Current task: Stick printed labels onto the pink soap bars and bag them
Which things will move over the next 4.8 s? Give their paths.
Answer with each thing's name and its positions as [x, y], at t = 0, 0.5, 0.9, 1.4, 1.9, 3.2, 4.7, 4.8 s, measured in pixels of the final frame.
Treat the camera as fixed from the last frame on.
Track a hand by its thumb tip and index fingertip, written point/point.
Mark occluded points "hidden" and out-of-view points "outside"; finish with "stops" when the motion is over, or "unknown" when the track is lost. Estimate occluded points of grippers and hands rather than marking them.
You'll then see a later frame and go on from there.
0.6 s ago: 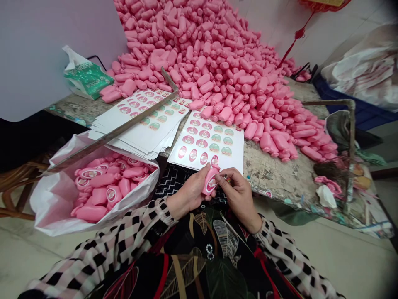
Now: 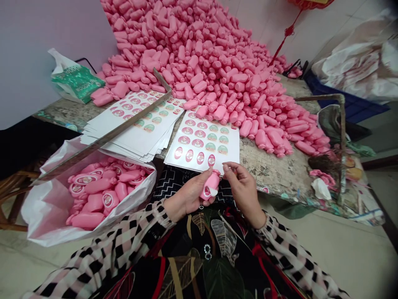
pink soap bar: [211, 186] [206, 182] stops
oval pink label: [210, 192] [206, 186] [206, 187] [209, 185] [210, 183] [212, 179] [208, 182] [208, 182]
left hand: [213, 168]/[219, 181] [207, 166]/[213, 174] [206, 167]/[214, 176] [208, 165]/[216, 174] [205, 164]/[215, 169] [201, 163]/[213, 172] stops
right hand: [225, 169]/[223, 167] [214, 189]/[212, 180] [214, 188]/[212, 184] [214, 180]/[211, 182] [214, 180]/[212, 183] [213, 177]/[217, 179] [209, 178]/[211, 183] [210, 178]/[211, 183]

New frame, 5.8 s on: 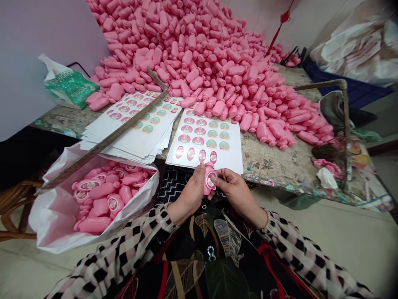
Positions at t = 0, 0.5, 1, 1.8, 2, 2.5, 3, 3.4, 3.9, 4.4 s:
left hand: [205, 163]/[213, 170] [205, 164]/[213, 172] [205, 166]/[212, 172] [209, 169]/[212, 175] [210, 170]/[213, 176] [211, 170]/[215, 177] [204, 166]/[210, 173] [200, 165]/[210, 174] [202, 164]/[213, 174] [203, 158]/[214, 171]
right hand: [213, 176]/[213, 180] [212, 176]/[214, 181] [212, 177]/[216, 182] [212, 179]/[215, 183] [212, 180]/[215, 184] [214, 177]/[218, 185] [205, 193]/[215, 183] [213, 179]/[218, 181] [214, 179]/[219, 178] [215, 164]/[217, 169]

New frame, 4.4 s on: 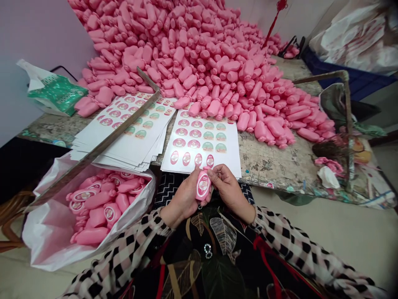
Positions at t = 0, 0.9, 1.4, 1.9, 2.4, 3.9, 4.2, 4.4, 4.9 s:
pink soap bar: [203, 184] [181, 155] [161, 145] [147, 139] [129, 144] hidden hidden hidden hidden
oval pink label: [203, 185] [182, 157] [160, 147] [146, 140] [131, 145] hidden hidden hidden hidden
pink soap bar: hidden hidden hidden hidden hidden [242, 118] [243, 116] [242, 117] [206, 149]
left hand: [198, 164]/[211, 178] [158, 141]/[190, 143] [174, 146]/[171, 140] [155, 133]/[158, 133] [108, 135]/[137, 132] unknown
right hand: [210, 172]/[214, 175] [225, 160]/[226, 159] [224, 161]/[226, 160] [224, 163]/[226, 161] [226, 163]/[230, 160] [243, 137]/[239, 136] [240, 121]/[248, 114] [239, 122]/[249, 114] [208, 159]/[207, 151]

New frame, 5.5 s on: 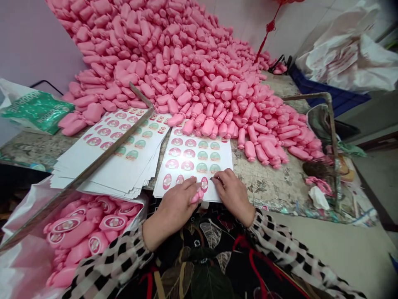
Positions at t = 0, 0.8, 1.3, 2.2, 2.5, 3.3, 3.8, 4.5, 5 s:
pink soap bar: [197, 196] [201, 206] hidden hidden hidden [182, 192] [182, 192] [181, 193] hidden
oval pink label: [204, 184] [204, 184] [204, 184] [204, 184] [204, 177] [186, 193] [183, 193] [184, 198] hidden
thin metal pick: [213, 179] [212, 179] [210, 182] [211, 185] hidden hidden hidden [198, 189] [236, 168]
left hand: [199, 198]/[204, 187] [190, 206]/[206, 193] [194, 207]/[209, 193] [197, 206]/[209, 189] [197, 206]/[210, 192] [173, 169]/[194, 174] [174, 170]/[194, 175] [190, 183]/[189, 183] unknown
right hand: [215, 179]/[215, 180] [215, 179]/[214, 181] [214, 182]/[213, 184] [208, 184]/[211, 187] [208, 177]/[212, 180] [191, 191]/[198, 193] [188, 192]/[195, 194] [194, 192]/[200, 188] [235, 169]/[238, 168]

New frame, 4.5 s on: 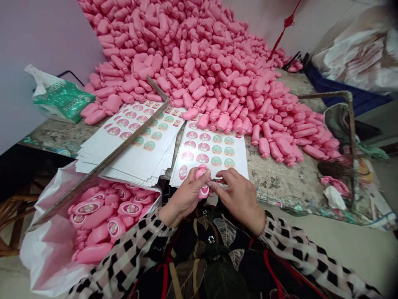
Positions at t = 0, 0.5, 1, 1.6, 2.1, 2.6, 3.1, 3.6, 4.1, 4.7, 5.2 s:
pink soap bar: [264, 148] [264, 148] [266, 144] [195, 191] [205, 198] hidden hidden hidden hidden [194, 202] [195, 184]
thin metal pick: [216, 179] [252, 162] [237, 166] [219, 171] [215, 172] [215, 174] [214, 174] [214, 175] hidden hidden hidden
right hand: [213, 182]/[217, 179] [251, 163]/[254, 163] [268, 153]/[272, 147] [221, 172]/[217, 172] [217, 172]/[218, 173] [218, 174]/[218, 176] [216, 174]/[217, 176] [217, 174]/[217, 177] [211, 173]/[215, 178] [217, 169]/[221, 173] [210, 180]/[215, 182]

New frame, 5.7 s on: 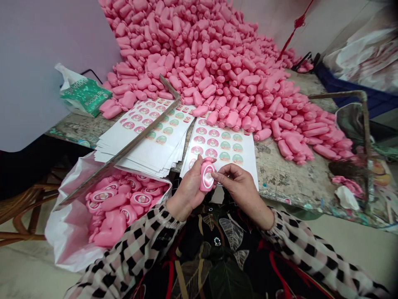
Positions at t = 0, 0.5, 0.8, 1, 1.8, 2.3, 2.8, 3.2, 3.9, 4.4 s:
pink soap bar: [206, 175] [208, 176] [207, 176] [196, 169] [183, 186] hidden hidden hidden hidden hidden
oval pink label: [208, 176] [208, 177] [207, 183] [198, 173] [183, 190] hidden hidden hidden hidden hidden
pink soap bar: [263, 135] [263, 135] [263, 135] [263, 135] [263, 135] [263, 135] [266, 134] [204, 187] stops
thin metal pick: hidden hidden [217, 177] [229, 170] [231, 173] hidden hidden hidden [211, 163] [210, 164]
left hand: [203, 155]/[214, 161] [208, 158]/[214, 163] [214, 167]/[211, 166] [203, 159]/[202, 160] [189, 177]/[190, 176] unknown
right hand: [214, 173]/[219, 177] [215, 174]/[217, 179] [214, 177]/[217, 179] [221, 172]/[225, 172] [223, 174]/[227, 175] [267, 142]/[262, 138] [265, 141]/[266, 136] [210, 193]/[205, 185] [214, 164]/[213, 164] [213, 166]/[213, 166]

